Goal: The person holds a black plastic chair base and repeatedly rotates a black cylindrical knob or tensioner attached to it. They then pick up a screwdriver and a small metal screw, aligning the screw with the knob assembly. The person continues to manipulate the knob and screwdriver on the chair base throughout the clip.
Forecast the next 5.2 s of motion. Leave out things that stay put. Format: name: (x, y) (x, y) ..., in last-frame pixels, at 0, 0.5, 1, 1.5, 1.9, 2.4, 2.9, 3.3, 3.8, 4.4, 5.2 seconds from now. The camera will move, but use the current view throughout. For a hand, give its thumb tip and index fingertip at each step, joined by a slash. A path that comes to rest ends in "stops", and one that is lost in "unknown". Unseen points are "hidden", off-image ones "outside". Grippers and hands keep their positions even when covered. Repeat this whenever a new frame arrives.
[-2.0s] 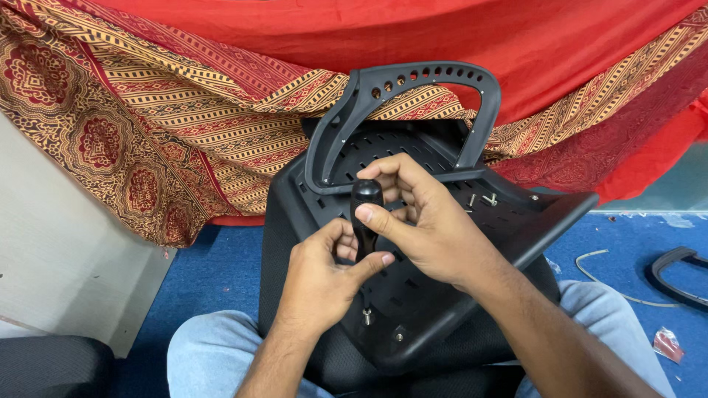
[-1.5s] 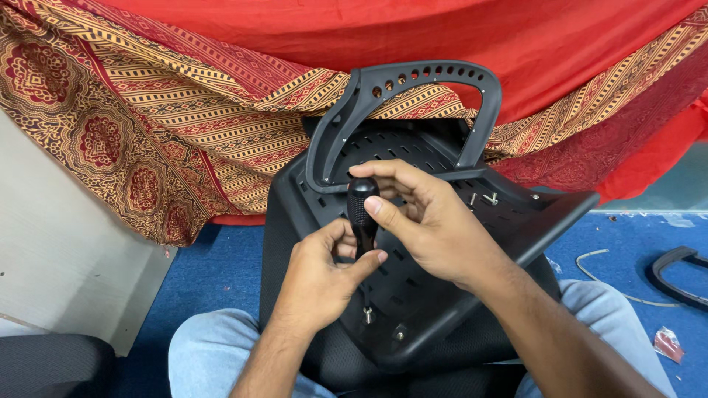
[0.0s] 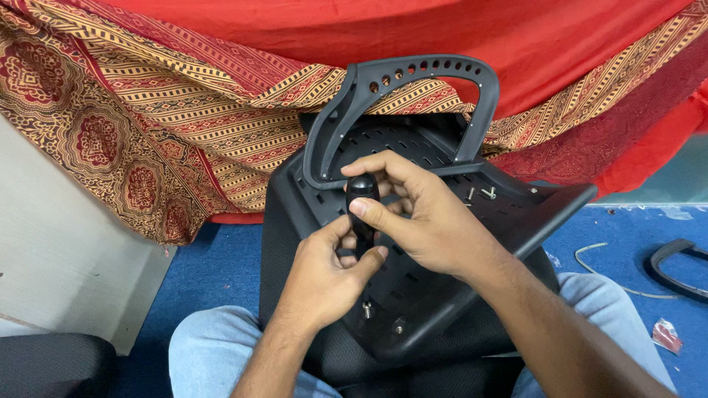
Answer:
left hand: (382, 254)/(375, 242) (389, 252)/(369, 226) (376, 250)/(372, 242) (387, 255)/(360, 245) (375, 252)/(364, 242) (381, 254)/(361, 241) (379, 251)/(359, 247) (381, 252)/(369, 242) (379, 249)/(370, 241) (386, 249)/(363, 240) (387, 248)/(355, 245)
right hand: (357, 209)/(344, 178) (352, 213)/(359, 177) (366, 207)/(351, 175) (359, 210)/(360, 180) (366, 202)/(346, 167) (361, 209)/(348, 178) (360, 205)/(353, 170) (363, 205)/(348, 176) (361, 205)/(351, 165) (354, 208)/(357, 176) (354, 206)/(354, 176)

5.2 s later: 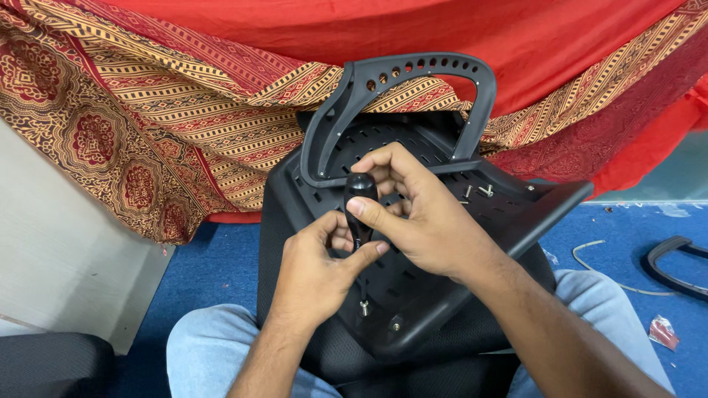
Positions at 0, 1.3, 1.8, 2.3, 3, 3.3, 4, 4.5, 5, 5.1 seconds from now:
left hand: (385, 247)/(353, 244) (372, 249)/(361, 238) (381, 250)/(358, 244) (378, 250)/(367, 241) (384, 252)/(364, 250) (388, 252)/(363, 241) (385, 249)/(366, 236) (381, 251)/(363, 242) (384, 252)/(365, 236) (383, 251)/(360, 241)

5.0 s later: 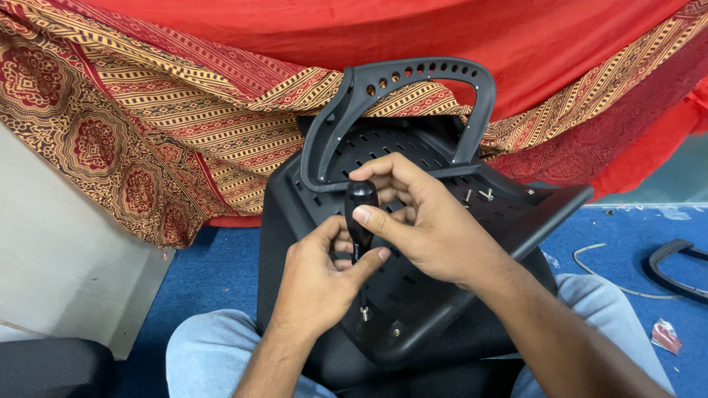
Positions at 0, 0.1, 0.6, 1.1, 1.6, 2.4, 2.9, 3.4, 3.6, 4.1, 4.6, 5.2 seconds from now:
right hand: (359, 216)/(352, 182) (359, 216)/(354, 182) (362, 213)/(347, 181) (357, 216)/(351, 184) (362, 212)/(345, 175) (356, 215)/(345, 171) (354, 215)/(349, 179) (359, 211)/(345, 167) (355, 212)/(345, 179) (355, 214)/(347, 173) (353, 214)/(345, 180) (359, 214)/(348, 183)

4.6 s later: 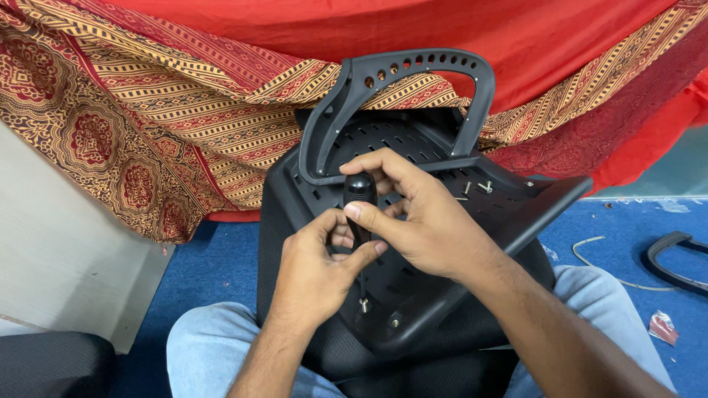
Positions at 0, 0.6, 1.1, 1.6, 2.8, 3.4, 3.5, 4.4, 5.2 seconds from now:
left hand: (383, 247)/(359, 237) (386, 248)/(362, 224) (379, 247)/(360, 247) (389, 248)/(363, 227) (378, 247)/(367, 234) (379, 245)/(366, 234) (378, 245)/(368, 232) (378, 242)/(368, 224) (379, 240)/(360, 221)
right hand: (351, 211)/(343, 176) (358, 211)/(347, 179) (364, 204)/(351, 169) (353, 210)/(351, 181) (358, 213)/(344, 179) (360, 205)/(345, 172) (360, 205)/(346, 172) (361, 195)/(348, 167) (339, 210)/(341, 178)

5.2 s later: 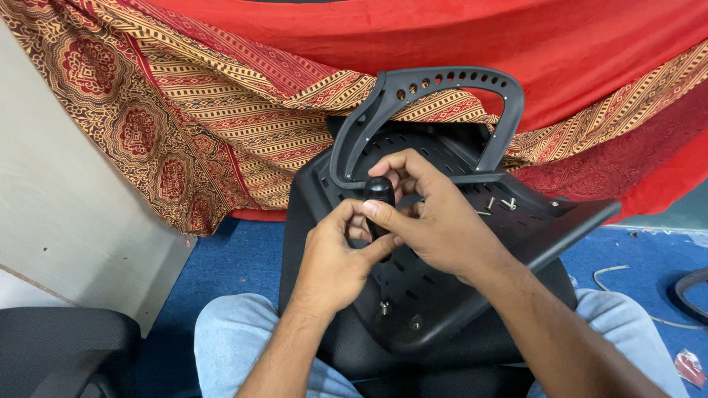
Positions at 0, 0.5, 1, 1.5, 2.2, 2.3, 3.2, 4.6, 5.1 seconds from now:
black-handled screwdriver: (378, 229) (381, 220) (384, 227) (386, 220) (387, 222) (385, 219) (388, 220) (392, 224) (387, 219)
left hand: (401, 243)/(383, 223) (391, 236)/(375, 207) (402, 242)/(379, 218) (391, 237)/(391, 206) (399, 239)/(387, 204) (396, 237)/(381, 204) (395, 239)/(388, 212) stops
right hand: (366, 209)/(370, 180) (379, 201)/(373, 174) (373, 207)/(382, 178) (388, 195)/(377, 172) (384, 194)/(388, 172) (394, 190)/(386, 165) (392, 193)/(382, 165) (385, 198)/(393, 174) (397, 186)/(388, 163)

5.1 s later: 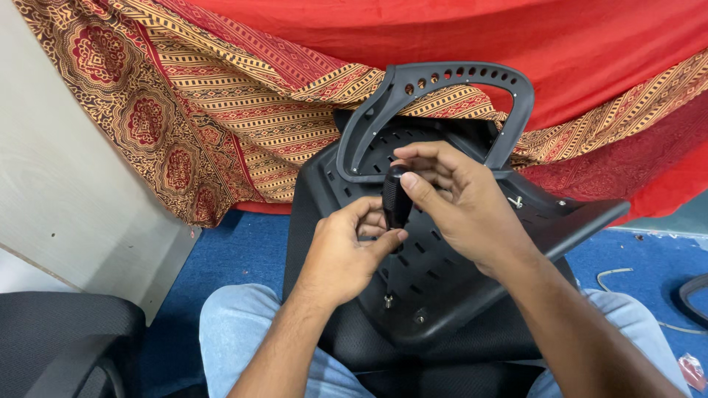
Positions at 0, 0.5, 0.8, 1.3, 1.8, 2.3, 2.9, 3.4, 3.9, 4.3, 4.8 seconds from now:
left hand: (403, 238)/(396, 212) (414, 239)/(388, 201) (414, 240)/(387, 217) (401, 237)/(396, 203) (411, 239)/(394, 216) (408, 236)/(396, 201) (408, 237)/(393, 214) (418, 239)/(393, 207) (404, 235)/(396, 215) (415, 238)/(394, 203) (408, 237)/(397, 224)
right hand: (408, 181)/(399, 158) (397, 189)/(398, 168) (391, 193)/(404, 169) (403, 185)/(392, 166) (401, 189)/(398, 168) (403, 188)/(395, 164) (408, 182)/(403, 163) (395, 192)/(392, 170) (403, 185)/(396, 164) (394, 193)/(396, 170) (399, 190)/(388, 161)

